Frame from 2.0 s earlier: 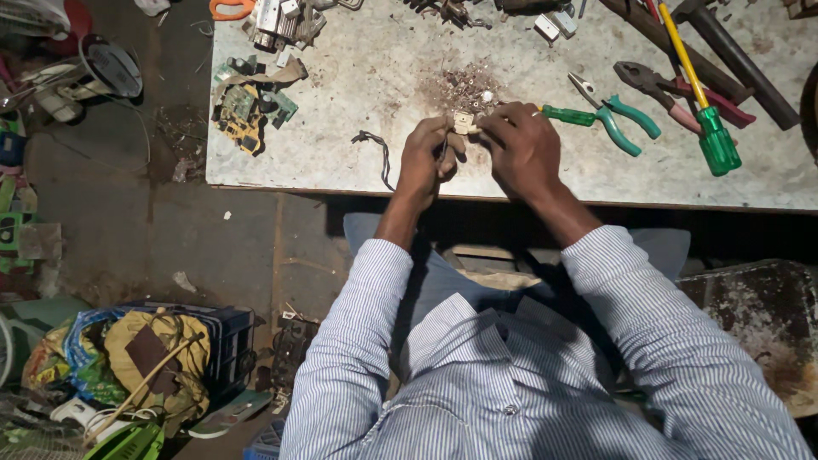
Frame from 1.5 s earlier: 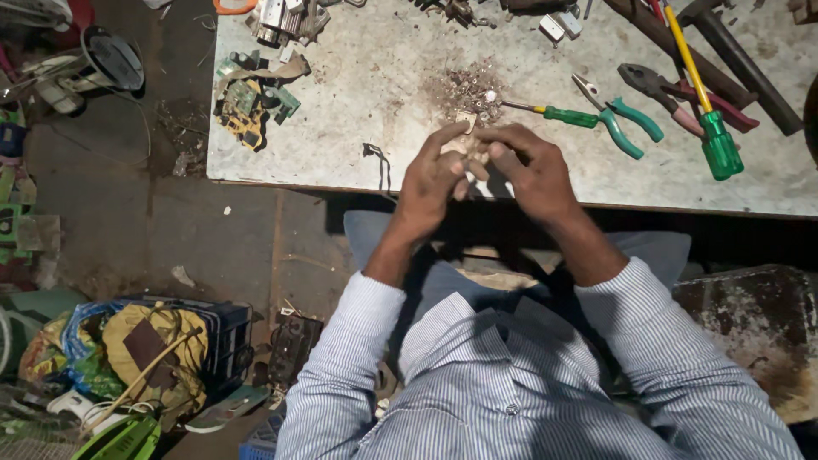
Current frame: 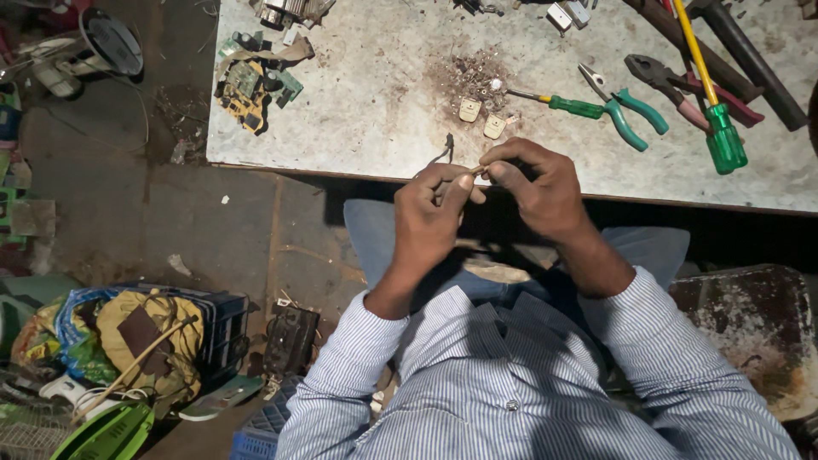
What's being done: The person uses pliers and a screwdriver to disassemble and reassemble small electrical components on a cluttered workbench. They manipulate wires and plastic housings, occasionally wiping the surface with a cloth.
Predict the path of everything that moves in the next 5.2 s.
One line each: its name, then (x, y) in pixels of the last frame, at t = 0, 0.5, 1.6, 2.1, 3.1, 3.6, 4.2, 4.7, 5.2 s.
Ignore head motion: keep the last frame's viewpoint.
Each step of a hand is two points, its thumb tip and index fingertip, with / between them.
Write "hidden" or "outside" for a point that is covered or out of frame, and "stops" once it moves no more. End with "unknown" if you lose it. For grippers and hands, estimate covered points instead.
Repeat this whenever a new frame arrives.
small green screwdriver: (566, 105) (566, 105) (566, 105) (566, 105) (529, 192) (503, 223) (494, 231) (486, 238) (486, 237)
short black wire: (444, 155) (447, 153) (394, 267) (436, 258) (426, 228) (422, 232) hidden hidden hidden
small brass plug pin: (479, 169) (479, 165) (438, 255) (470, 254) (451, 209) (455, 220) (438, 203) stops
left hand: (468, 177)/(474, 178) (460, 170)/(472, 170) (420, 251)/(422, 245) (457, 255)/(459, 244) (450, 217)/(435, 211) (444, 216)/(445, 206) (430, 209)/(442, 196) (419, 204)/(430, 202) (424, 204)/(434, 203)
right hand: (493, 166)/(488, 162) (493, 164)/(487, 162) (614, 143)/(625, 130) (599, 126)/(604, 108) (536, 203)/(529, 189) (513, 230)/(495, 211) (492, 241)/(483, 220) (484, 245)/(486, 224) (485, 242)/(491, 229)

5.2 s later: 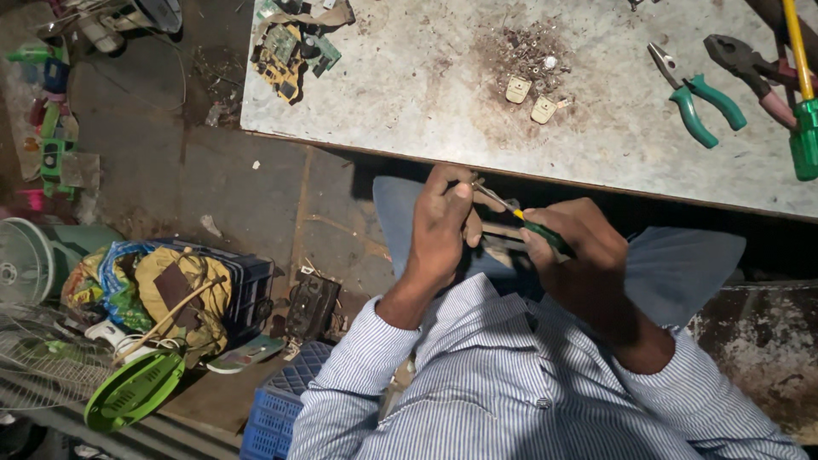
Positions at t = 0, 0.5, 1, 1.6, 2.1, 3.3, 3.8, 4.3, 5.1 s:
small green screwdriver: (532, 225) (532, 226) (537, 230) (539, 230) (543, 231) (551, 215) (551, 205) (548, 197) (554, 180)
short black wire: hidden hidden hidden (503, 199) (504, 200) (516, 194) (521, 207) (522, 206) (472, 200)
small brass plug pin: (474, 181) (478, 185) (478, 190) (484, 198) (487, 201) (488, 194) (482, 190) (486, 191) (504, 183)
left hand: (464, 184)/(474, 182) (466, 187)/(476, 183) (468, 189)/(480, 185) (476, 193)/(483, 197) (480, 196)/(497, 188) (482, 189)/(497, 188) (475, 189)/(496, 183) (479, 188)/(499, 184) (499, 188)/(500, 190)
right hand: (528, 229)/(536, 216) (527, 232)/(535, 218) (523, 236)/(524, 213) (535, 236)/(529, 223) (536, 234)/(529, 225) (551, 214)/(557, 203) (552, 216)/(561, 201) (562, 212)/(560, 191) (516, 178)/(519, 178)

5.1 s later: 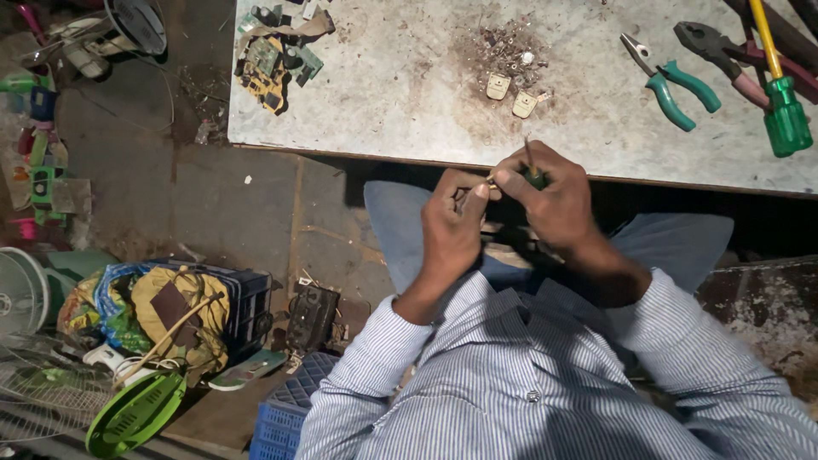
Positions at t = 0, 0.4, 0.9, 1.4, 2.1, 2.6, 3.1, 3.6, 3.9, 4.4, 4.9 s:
small green screwdriver: (534, 174) (541, 175) (535, 186) (530, 187) (536, 178) (538, 179) (548, 176) (554, 180) (542, 182) (542, 179) (640, 114)
short black wire: (460, 201) (499, 233) (461, 202) (463, 204) hidden hidden hidden hidden hidden hidden hidden
small brass plug pin: (489, 181) (496, 182) (493, 176) (494, 181) hidden hidden hidden (499, 174) (503, 176) (536, 153) (571, 128)
left hand: (485, 187)/(487, 189) (486, 188)/(494, 195) (484, 189)/(486, 196) (488, 191)/(487, 199) (493, 194)/(494, 196) (491, 191)/(496, 197) (495, 194)/(495, 201) (491, 189)/(492, 196) (492, 190)/(493, 197) (493, 190)/(494, 199) (486, 204)/(485, 210)
right hand: (501, 176)/(505, 176) (506, 177)/(504, 182) (504, 186)/(500, 188) (499, 191)/(500, 188) (506, 179)/(496, 183) (503, 192)/(492, 192) (513, 174)/(504, 179) (518, 179)/(509, 180) (509, 185)/(507, 184) (509, 188)/(507, 184) (594, 107)/(592, 114)

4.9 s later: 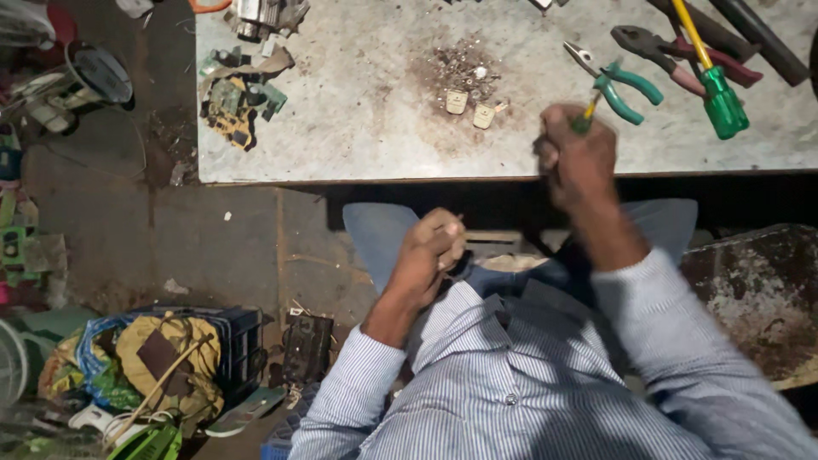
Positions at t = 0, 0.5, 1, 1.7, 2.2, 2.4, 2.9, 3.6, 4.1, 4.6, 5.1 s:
small green screwdriver: (584, 120) (608, 109) (518, 220) (513, 209) (504, 208) (519, 209) (507, 229) (509, 231) (506, 233) (506, 231) (513, 236)
small brass plug pin: (523, 140) (551, 115) stops
small brass plug pin: (459, 217) (461, 213) (484, 215) (487, 223) (483, 223) (465, 202) (459, 208) (458, 207) (457, 211) (459, 215) (461, 219)
left hand: (455, 220)/(455, 227) (453, 214)/(456, 213) (465, 213)/(477, 213) (477, 224)/(489, 231) (477, 227)/(485, 231) (461, 212)/(469, 211) (453, 210)/(457, 205) (457, 212)/(460, 200) (456, 214)/(460, 204) (456, 218)/(459, 211) (461, 222)/(465, 207)
right hand: (542, 118)/(542, 125) (570, 118)/(565, 116) (499, 230)/(501, 212) (496, 227)/(494, 213) (490, 222)/(482, 221) (506, 223)/(502, 206) (510, 238)/(504, 216) (511, 238)/(506, 217) (509, 240)/(507, 221) (512, 239)/(504, 221) (521, 238)/(510, 227)

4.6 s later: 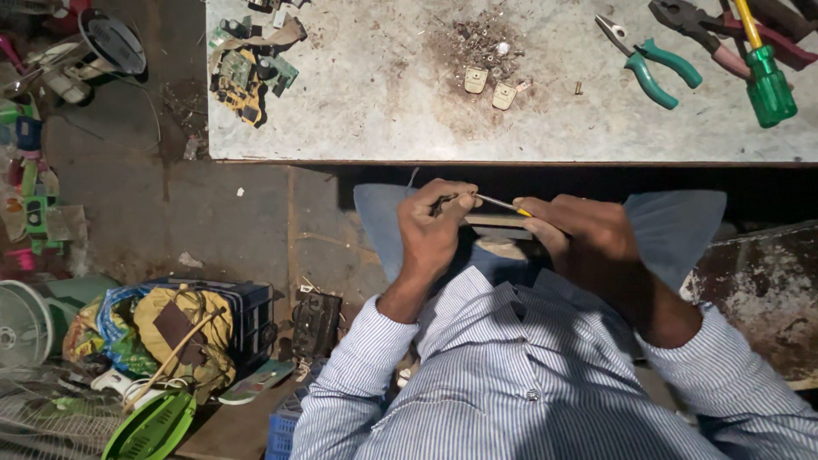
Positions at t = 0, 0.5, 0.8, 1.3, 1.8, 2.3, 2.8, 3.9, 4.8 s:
small green screwdriver: (524, 212) (533, 217) (533, 217) (531, 219) (539, 221) (530, 209) (534, 202) (545, 220) (541, 192)
short black wire: (436, 206) (440, 212) (441, 212) (445, 212) (456, 210) hidden hidden hidden hidden
small brass plug pin: (474, 194) (478, 198) (477, 198) (483, 200) (489, 205) (481, 195) (477, 194) (474, 207) (495, 197)
left hand: (471, 197)/(474, 190) (476, 202)/(481, 186) (476, 201)/(482, 187) (477, 201)/(481, 194) (482, 200)/(482, 205) (474, 191)/(479, 197) (471, 193)/(480, 189) (466, 201)/(476, 194) (492, 204)/(492, 221)
right hand: (530, 221)/(521, 202) (539, 220)/(528, 208) (536, 225)/(529, 212) (538, 227)/(527, 232) (534, 231)/(535, 224) (539, 223)/(542, 203) (551, 214)/(547, 196) (557, 228)/(555, 195) (506, 199)/(503, 200)

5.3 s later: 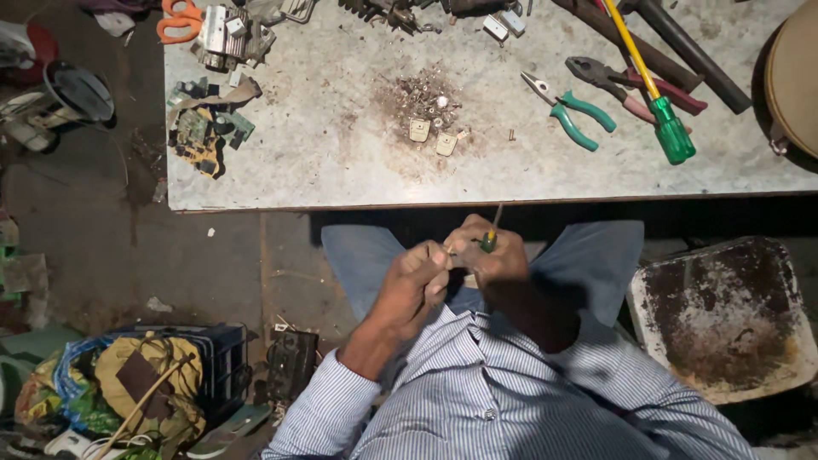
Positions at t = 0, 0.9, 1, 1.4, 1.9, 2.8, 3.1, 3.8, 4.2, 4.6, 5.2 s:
small green screwdriver: (489, 240) (555, 116) (553, 120) (533, 133) (545, 133) (545, 133) (545, 133) (545, 133) (545, 133) (545, 133) hidden
short black wire: hidden hidden hidden hidden (430, 219) (454, 226) (392, 224) hidden hidden hidden hidden
small brass plug pin: (450, 252) (509, 133) (509, 133) (509, 133) (509, 133) (509, 133) (509, 133) (509, 133) (509, 133) (509, 133) hidden
left hand: (440, 253)/(441, 264) (407, 261)/(432, 253) (414, 256)/(436, 241) (427, 240)/(439, 217) (385, 217)/(388, 190) (406, 261)/(420, 247) (410, 280)/(418, 260) (391, 254)/(393, 241) (394, 261)/(395, 249) (400, 276)/(403, 267) (392, 271)/(395, 265)
right hand: (459, 245)/(452, 248) (541, 127)/(550, 113) (548, 134)/(555, 112) (524, 158)/(535, 136) (462, 254)/(455, 246) (488, 177)/(482, 164) (426, 229)/(414, 220) outside (502, 107)/(501, 82) (578, 101)/(579, 88) (505, 131)/(504, 130)

